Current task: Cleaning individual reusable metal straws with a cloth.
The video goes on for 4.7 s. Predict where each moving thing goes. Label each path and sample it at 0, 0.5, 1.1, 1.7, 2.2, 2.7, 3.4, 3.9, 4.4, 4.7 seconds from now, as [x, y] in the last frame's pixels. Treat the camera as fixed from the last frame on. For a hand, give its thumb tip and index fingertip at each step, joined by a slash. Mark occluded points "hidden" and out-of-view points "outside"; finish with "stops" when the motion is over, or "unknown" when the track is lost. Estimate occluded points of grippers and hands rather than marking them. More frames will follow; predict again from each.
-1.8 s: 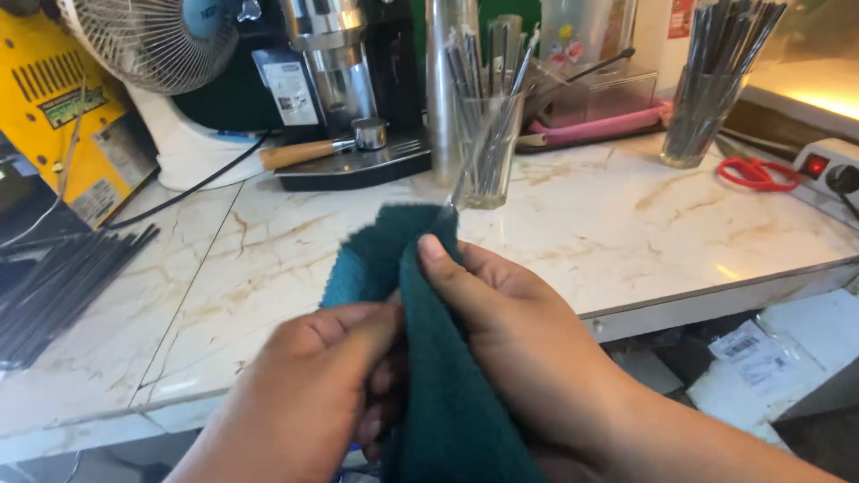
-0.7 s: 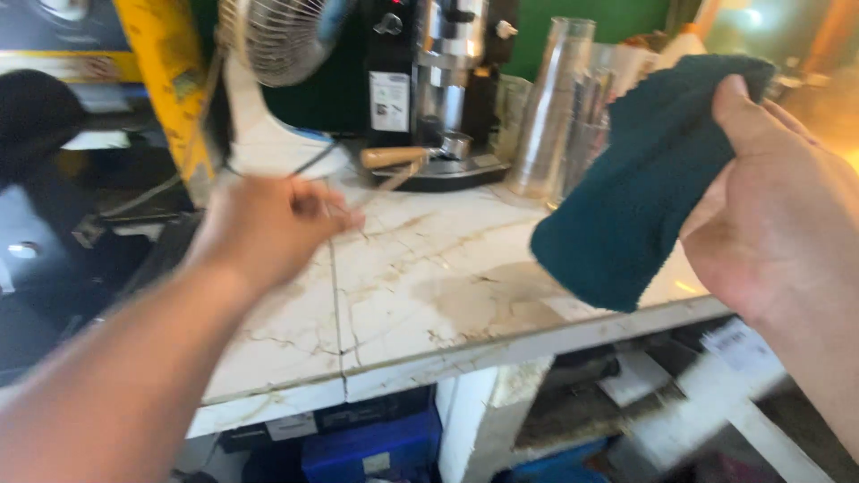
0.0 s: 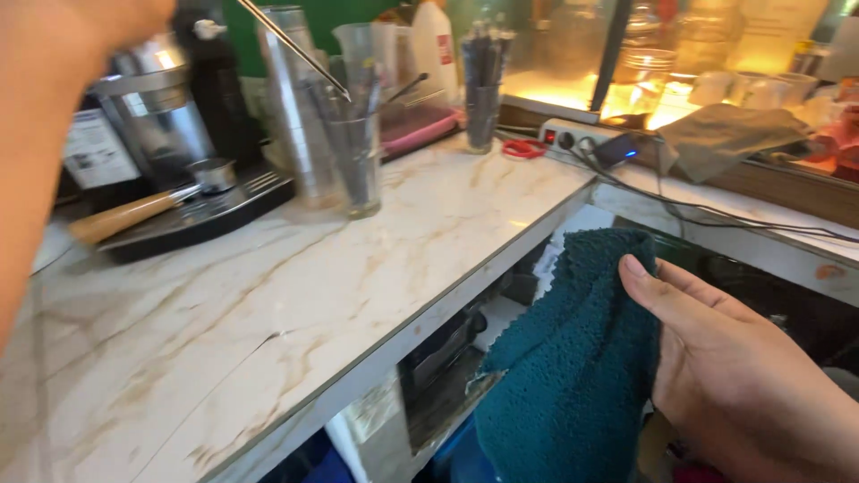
dark green cloth: [574, 362] [593, 261] [377, 168] [301, 268] [208, 351] [252, 288] [162, 352] [216, 297] [286, 241] [279, 285]
metal straw: hidden hidden hidden outside [127, 383] [103, 414] [125, 408] [139, 404] [199, 348] hidden
left hand: [269, 19]/[235, 21] [343, 75]/[316, 64] outside outside [101, 455]/[82, 461] [77, 465]/[81, 475] [84, 455]/[90, 476] [120, 432]/[114, 443] [168, 402]/[153, 417] [185, 400]/[169, 406]
right hand: [653, 278]/[630, 272] [642, 185]/[626, 190] [362, 87]/[343, 105] [289, 311]/[284, 288] [121, 456]/[117, 407] [183, 352]/[181, 317] [96, 428]/[104, 377] [132, 377]/[140, 339] [212, 316]/[198, 284] [224, 396]/[191, 355]

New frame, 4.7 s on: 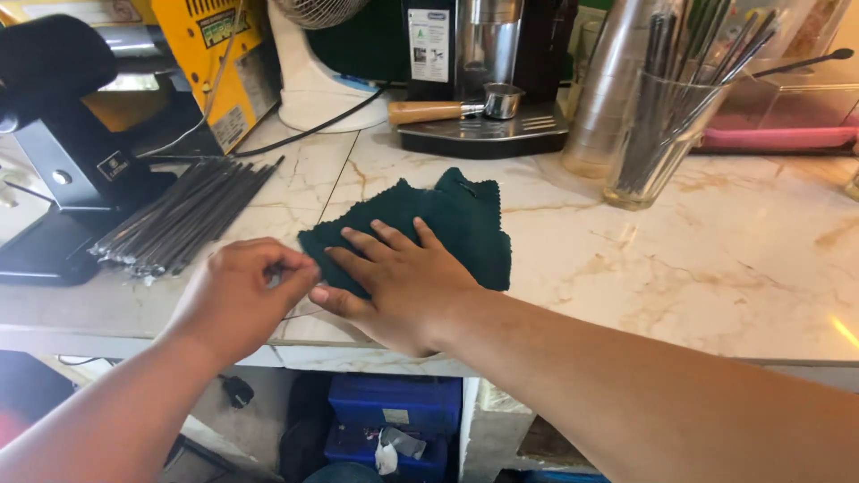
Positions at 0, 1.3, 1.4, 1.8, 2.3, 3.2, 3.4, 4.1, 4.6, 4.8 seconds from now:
dark green cloth: [423, 231] [528, 211] [530, 211] [493, 210] [494, 210] [393, 232] [389, 236] [369, 234] [430, 223] [371, 236]
metal straw: hidden hidden hidden hidden [222, 164] hidden hidden hidden [312, 257] [316, 255]
right hand: [319, 299]/[335, 246] [440, 261]/[432, 226] [438, 265]/[433, 225] [417, 271]/[412, 226] [451, 205]/[462, 207] [293, 275]/[323, 227] [296, 287]/[324, 236] [270, 298]/[304, 236] [325, 245]/[366, 206] [266, 288]/[305, 236]

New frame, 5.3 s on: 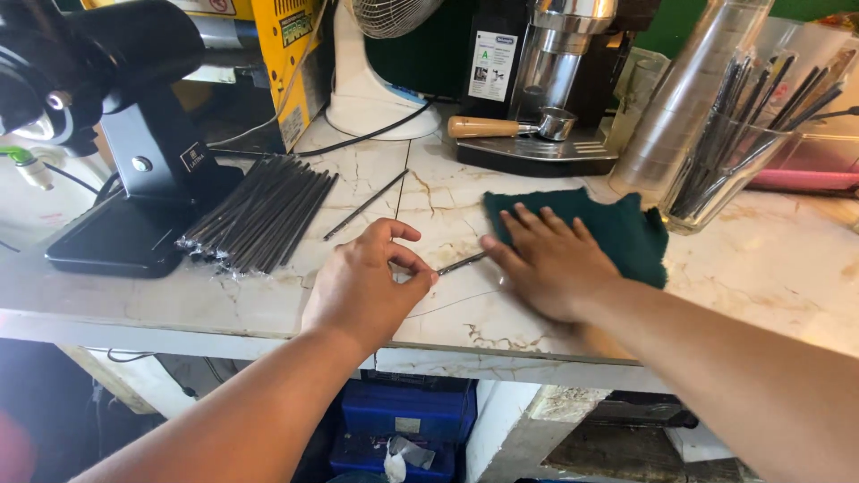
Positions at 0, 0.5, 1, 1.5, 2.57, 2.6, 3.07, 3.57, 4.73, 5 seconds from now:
dark green cloth: [584, 235] [548, 234] [509, 250] [545, 235] [552, 224] [558, 221] [519, 240] [520, 243] [623, 231] [622, 231]
metal straw: [467, 260] [455, 264] [452, 265] [449, 266] [465, 260] [469, 258] hidden hidden [703, 2] hidden
left hand: [434, 274]/[413, 242] [435, 275]/[413, 242] [425, 274]/[415, 239] [432, 275]/[415, 242] [436, 271]/[411, 250] [436, 270]/[412, 249] [426, 265]/[410, 243] [428, 268]/[410, 245] outside unknown
right hand: [486, 247]/[505, 212] [476, 264]/[473, 226] [424, 291]/[427, 249] [460, 265]/[450, 232] [484, 255]/[476, 220] [492, 249]/[485, 216] [461, 281]/[439, 252] [457, 277]/[439, 248] [557, 252]/[538, 227] [565, 254]/[542, 230]

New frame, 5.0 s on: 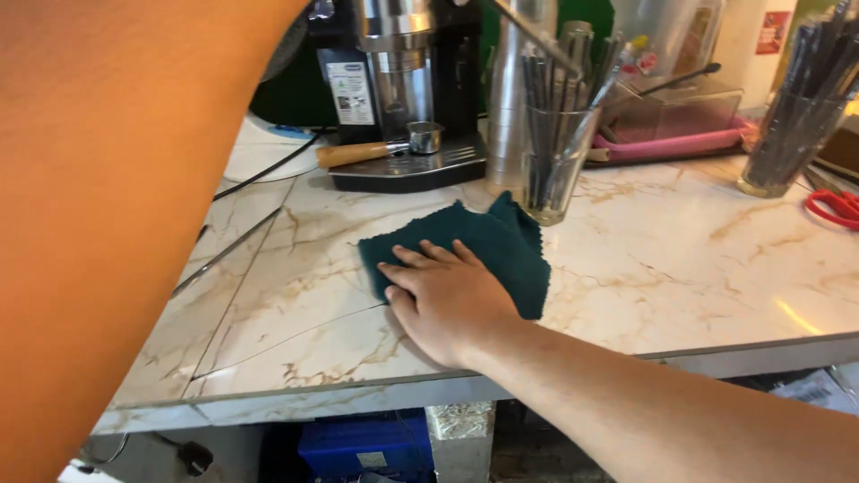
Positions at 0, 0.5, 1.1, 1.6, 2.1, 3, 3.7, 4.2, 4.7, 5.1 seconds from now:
dark green cloth: [463, 255] [473, 247] [434, 262] [288, 304] [340, 297] [278, 307] [247, 307] [328, 276] [351, 267] [245, 311]
metal straw: [225, 252] [225, 256] [224, 260] [249, 285] [279, 314] hidden hidden [266, 315] [273, 306] [271, 308]
right hand: [394, 293]/[385, 266] [397, 298]/[396, 265] [366, 306]/[377, 259] [208, 346]/[241, 301] [264, 320]/[293, 277] [209, 341]/[248, 289] [167, 339]/[219, 285] [264, 294]/[297, 256] [297, 279]/[321, 248] [168, 343]/[216, 289]

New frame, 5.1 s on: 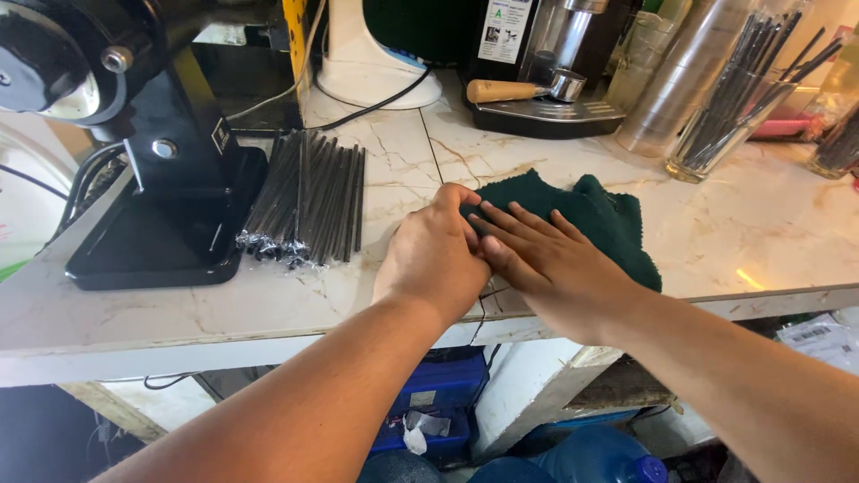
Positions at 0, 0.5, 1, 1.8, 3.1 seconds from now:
dark green cloth: [566, 225] [603, 205] [605, 200] [603, 197] [598, 198]
right hand: [492, 250]/[475, 210] [533, 209]/[531, 183] [550, 209]/[533, 184] [539, 208]/[530, 182] [552, 210]/[533, 183]

